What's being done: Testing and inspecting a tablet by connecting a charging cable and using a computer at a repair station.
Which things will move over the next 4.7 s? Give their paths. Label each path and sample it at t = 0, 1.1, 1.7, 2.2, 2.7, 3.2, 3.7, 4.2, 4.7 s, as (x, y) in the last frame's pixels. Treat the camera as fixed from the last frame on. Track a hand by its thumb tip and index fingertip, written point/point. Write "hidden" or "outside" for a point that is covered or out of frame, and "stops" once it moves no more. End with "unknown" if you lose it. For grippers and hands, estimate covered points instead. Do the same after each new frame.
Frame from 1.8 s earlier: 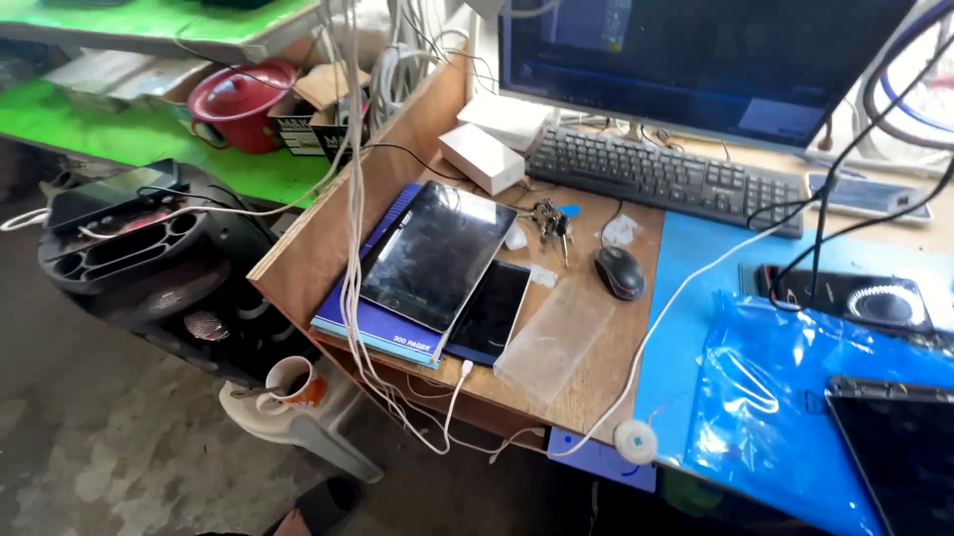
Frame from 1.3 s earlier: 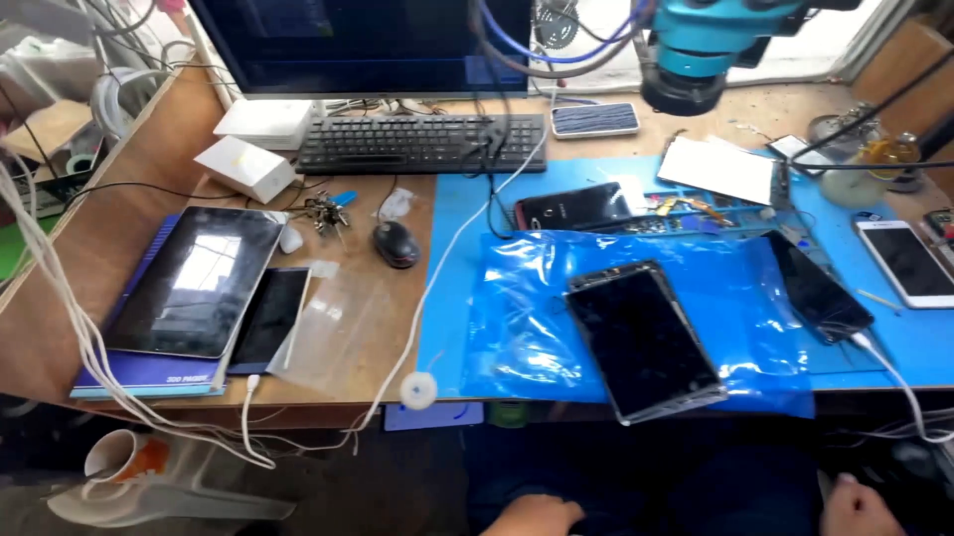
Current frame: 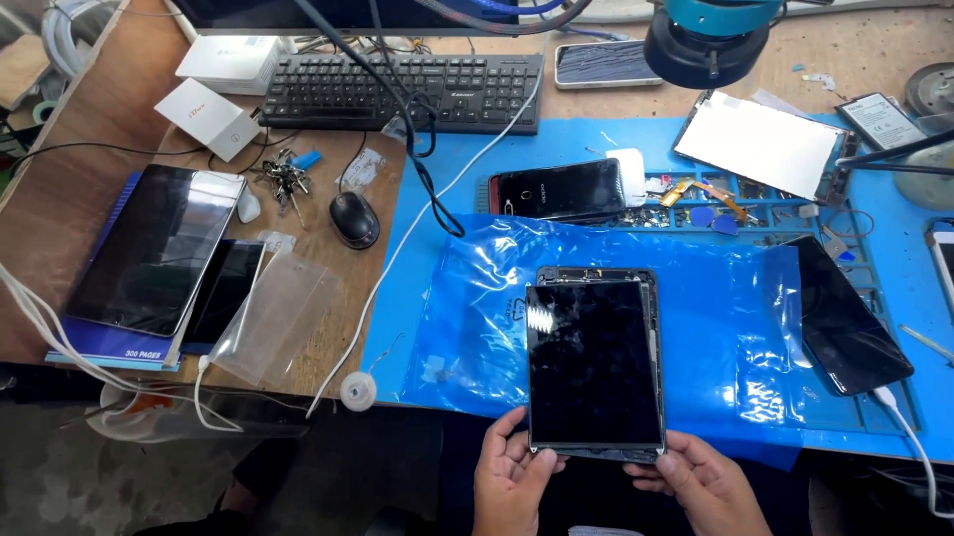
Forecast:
opened black tablet with loose screen: (595, 363) (654, 481) (665, 484) (664, 486) (664, 490) (664, 493) (669, 485) (656, 461) (699, 531)
left hand: (551, 451)/(522, 412) outside outside outside outside outside outside outside/(600, 468) (618, 519)/(626, 487)
right hand: (662, 455)/(642, 435) (759, 438)/(749, 410) (768, 438)/(759, 415) (766, 435)/(759, 412) (768, 438)/(759, 419) (773, 440)/(766, 424) (784, 431)/(778, 411) (770, 401)/(763, 370) (815, 479)/(809, 444)

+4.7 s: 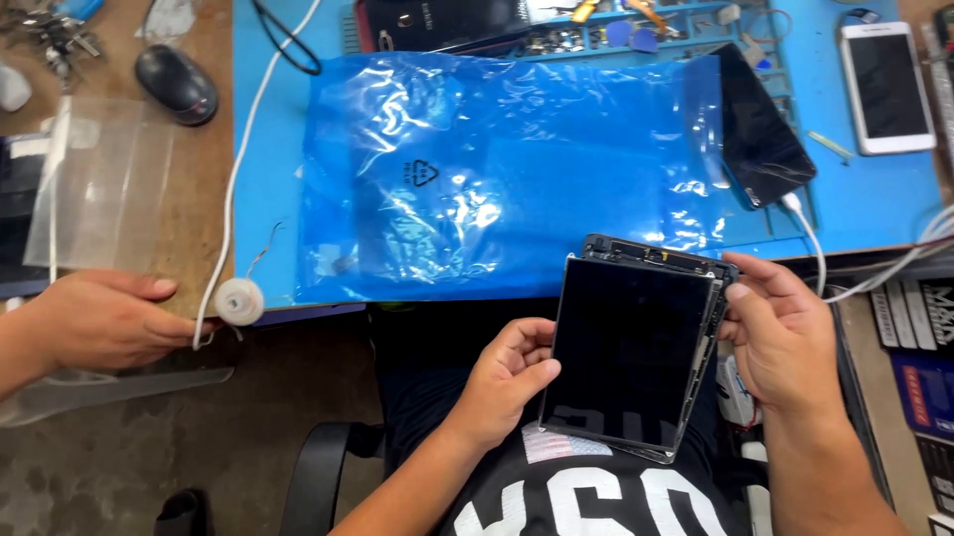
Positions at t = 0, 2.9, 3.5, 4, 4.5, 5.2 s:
opened black tablet with loose screen: (635, 348) (583, 227) (487, 138) (451, 140) (466, 145) (476, 138)
left hand: (556, 363)/(561, 333) (193, 259)/(227, 307) (187, 268)/(231, 317) (390, 179)/(398, 178) (392, 185)/(413, 172) (410, 185)/(426, 176)

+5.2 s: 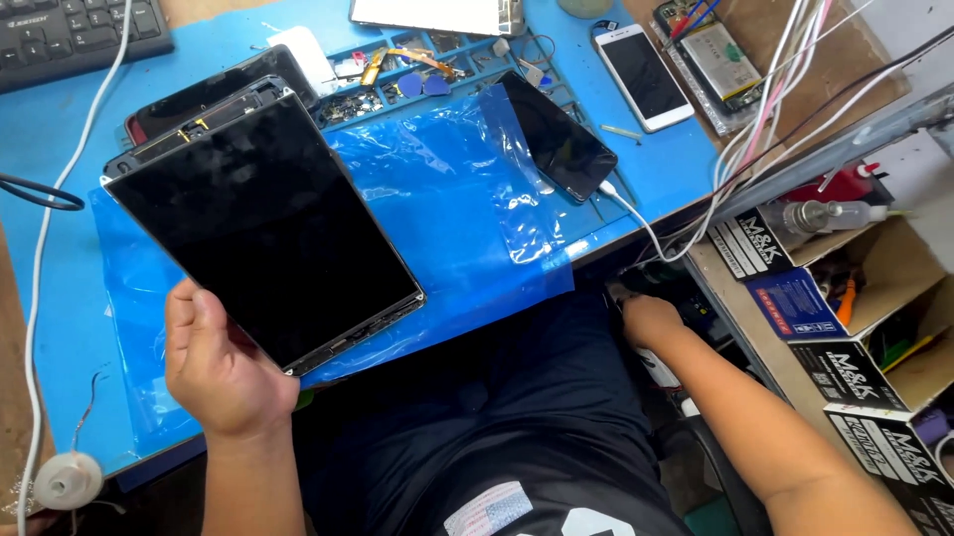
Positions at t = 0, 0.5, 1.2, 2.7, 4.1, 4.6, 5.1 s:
opened black tablet with loose screen: (264, 228) (261, 230) (265, 217) (299, 238) (274, 229) (270, 220) (308, 197)
white charging cable: hidden (694, 232) (700, 279) (764, 94) (689, 254) (689, 287) (618, 295)
left hand: (203, 296)/(218, 281) (203, 295)/(216, 277) (208, 289)/(220, 277) (218, 283)/(230, 254) (206, 291)/(215, 256) (207, 289)/(221, 269) (229, 263)/(227, 243)
right hand: (638, 326)/(627, 318) (624, 265)/(648, 270) (650, 309)/(629, 300) (741, 125)/(746, 104) (660, 331)/(652, 337) (666, 321)/(656, 323) (528, 331)/(526, 318)

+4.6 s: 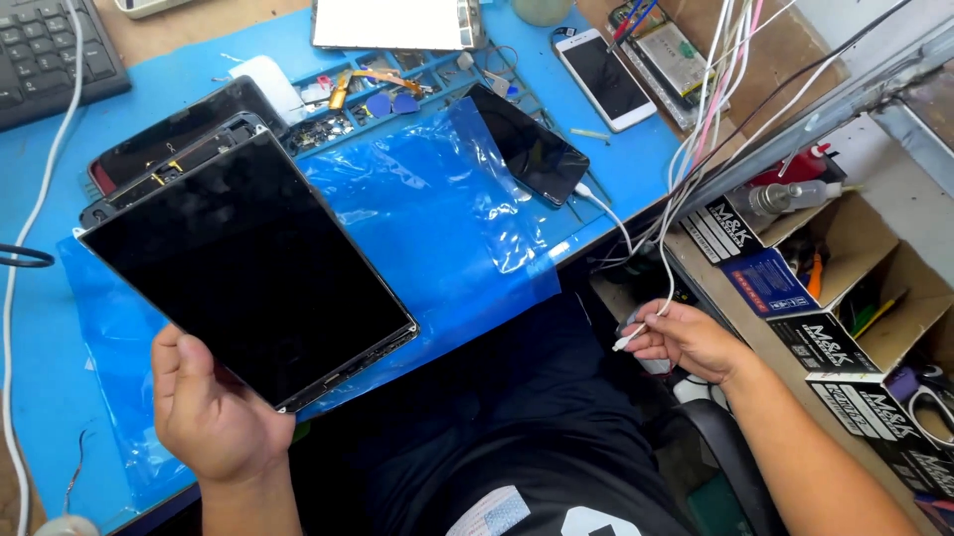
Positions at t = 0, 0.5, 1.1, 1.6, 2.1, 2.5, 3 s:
opened black tablet with loose screen: (249, 265) (286, 239) (361, 218) (390, 224) (378, 225) (373, 230) (385, 216)
white charging cable: (666, 283) (600, 303) (591, 311) (611, 318) (614, 329) (621, 339) (630, 351)
left hand: (190, 343)/(203, 321) (211, 314)/(207, 293) (276, 292)/(271, 284) (323, 273)/(335, 256) (323, 281)/(331, 261) (326, 297)/(334, 288) (340, 309)/(327, 269)
right hand: (648, 318)/(639, 321) (517, 346)/(514, 335) (470, 328)/(478, 311) (485, 325)/(492, 316) (485, 330)/(495, 327) (488, 336)/(507, 337) (492, 341)/(510, 346)

